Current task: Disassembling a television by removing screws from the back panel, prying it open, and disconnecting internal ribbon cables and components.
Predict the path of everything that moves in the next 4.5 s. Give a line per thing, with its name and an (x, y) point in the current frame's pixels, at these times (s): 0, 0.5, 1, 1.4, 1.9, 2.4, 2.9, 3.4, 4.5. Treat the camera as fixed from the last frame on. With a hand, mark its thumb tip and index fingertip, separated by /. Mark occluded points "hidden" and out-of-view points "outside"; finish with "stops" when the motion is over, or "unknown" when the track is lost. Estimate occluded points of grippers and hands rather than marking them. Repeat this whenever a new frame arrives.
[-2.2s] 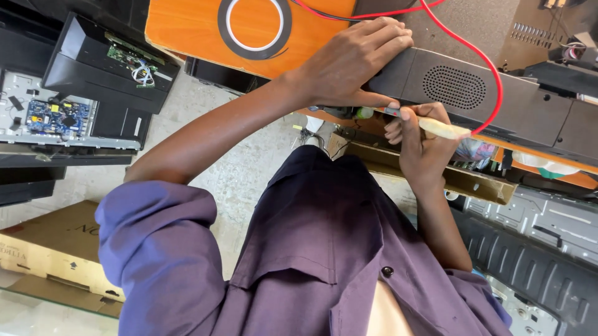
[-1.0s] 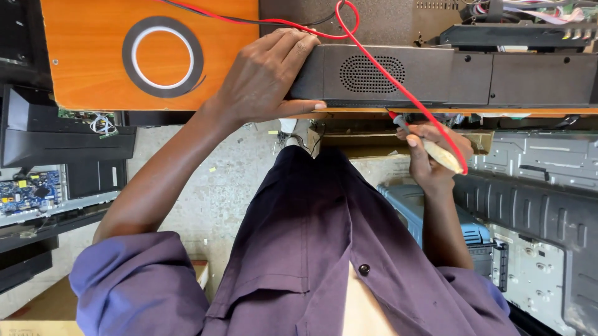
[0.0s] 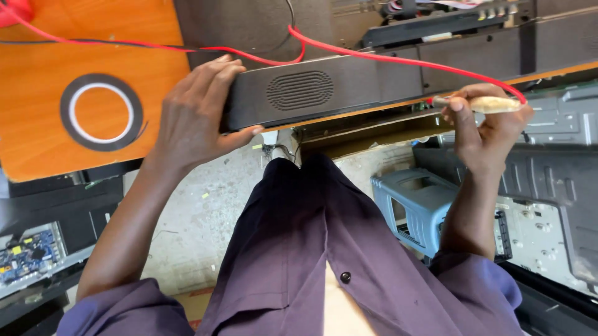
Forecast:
red multimeter probe with taped handle: (478, 105) (464, 114) (459, 111) (470, 109) (465, 122) (472, 99) (472, 109) (453, 116) (455, 98)
left hand: (265, 125)/(241, 69) (329, 115)/(309, 56) (366, 113)/(340, 58) (369, 112)/(333, 76) (368, 112)/(332, 76) (371, 111)/(336, 76) (368, 114)/(331, 80) (368, 113)/(335, 73) (368, 113)/(332, 78)
right hand: (453, 99)/(453, 100) (446, 111)/(438, 107) (432, 103)/(435, 105) (447, 102)/(443, 105) (447, 114)/(436, 114) (450, 90)/(436, 112) (450, 102)/(442, 109) (433, 106)/(428, 113) (432, 96)/(432, 109)

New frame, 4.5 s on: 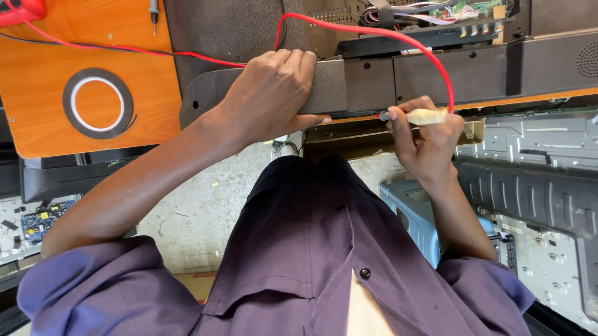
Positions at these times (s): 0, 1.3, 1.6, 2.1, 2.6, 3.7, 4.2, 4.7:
red multimeter probe with taped handle: (417, 117) (426, 136) (421, 119) (424, 184) (524, 134) (524, 127) (496, 138) (519, 130)
long black TV speaker cover: (402, 82) (406, 81) (405, 83) (415, 83) (468, 77) (406, 73) stops
left hand: (333, 123)/(295, 86) (333, 121)/(294, 84) (333, 121)/(296, 80) (339, 122)/(297, 81) (455, 119)/(408, 117) (510, 66)/(524, 77) unknown
right hand: (392, 113)/(396, 125) (406, 128)/(404, 126) (396, 112)/(398, 125) (403, 169)/(410, 161) (516, 123)/(496, 119) (511, 121)/(495, 118) (475, 123)/(477, 126) (498, 117)/(493, 134)

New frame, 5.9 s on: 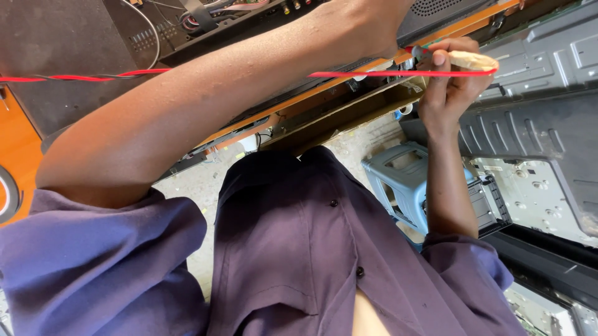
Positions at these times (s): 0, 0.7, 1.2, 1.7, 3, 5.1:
red multimeter probe with taped handle: (456, 60) (462, 28) (501, 71) (480, 62) outside hidden
long black TV speaker cover: (280, 75) (269, 76) (260, 78) (266, 73) (259, 77) (258, 80)
right hand: (442, 52)/(431, 50) (435, 27)/(424, 39) (493, 56)/(497, 54) (472, 43)/(462, 48) outside unknown

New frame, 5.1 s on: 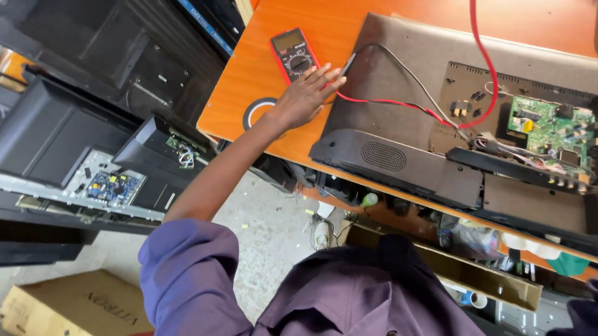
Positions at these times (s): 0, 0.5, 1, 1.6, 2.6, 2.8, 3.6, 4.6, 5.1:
red multimeter probe with taped handle: hidden hidden (305, 35) hidden (279, 10) stops
red digital multimeter: (295, 58) (276, 33) (274, 28) (280, 34) (273, 15) stops
long black TV speaker cover: (481, 190) (481, 190) (481, 190) (481, 190) (481, 190) (477, 200) (449, 205) (477, 174) (472, 208)
left hand: (323, 106)/(341, 79) (259, 80)/(267, 79) (242, 78)/(263, 73) (281, 48)/(264, 13) (337, 103)/(342, 79) (388, 192)/(405, 132) (377, 190)/(387, 151) (395, 150)/(407, 118) (388, 186)/(410, 148)

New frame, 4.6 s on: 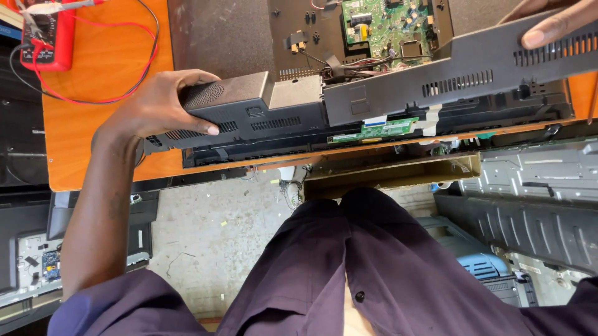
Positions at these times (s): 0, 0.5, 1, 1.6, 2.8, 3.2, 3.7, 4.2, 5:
long black TV speaker cover: (344, 101) (358, 133) (358, 134) (363, 136) (359, 136) stops
white ribbon cable: (372, 65) (372, 65) (372, 65) (376, 73) (377, 66) (380, 75) (375, 69) (372, 59) (357, 49)
left hand: (216, 132)/(222, 88) (244, 165)/(239, 120) (242, 163)/(230, 116) (239, 158)/(230, 115) (240, 152)/(231, 112) (242, 148)/(230, 110) (241, 149)/(230, 111) (242, 153)/(230, 111) (239, 161)/(231, 110)

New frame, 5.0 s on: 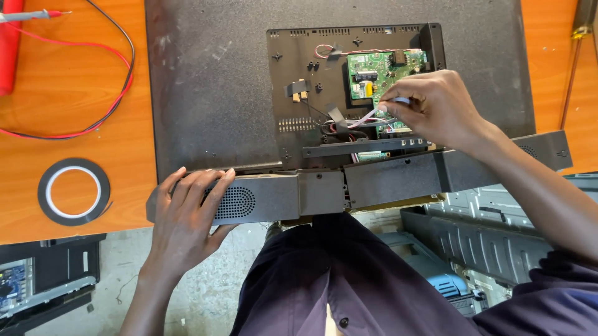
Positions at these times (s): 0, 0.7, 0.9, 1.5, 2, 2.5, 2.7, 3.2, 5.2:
white ribbon cable: (372, 115) (380, 120) (379, 126) (393, 128) stops
long screwdriver with black and yellow handle: (573, 70) (573, 70) hidden hidden hidden hidden (436, 181) (375, 182) (317, 181)
left hand: (237, 220)/(235, 173) (239, 217)/(234, 173) (245, 215)/(232, 171) (260, 229)/(244, 178) unknown
right hand: (382, 105)/(382, 104) (392, 118)/(392, 115) (400, 135)/(384, 110) (547, 77)/(556, 70) unknown

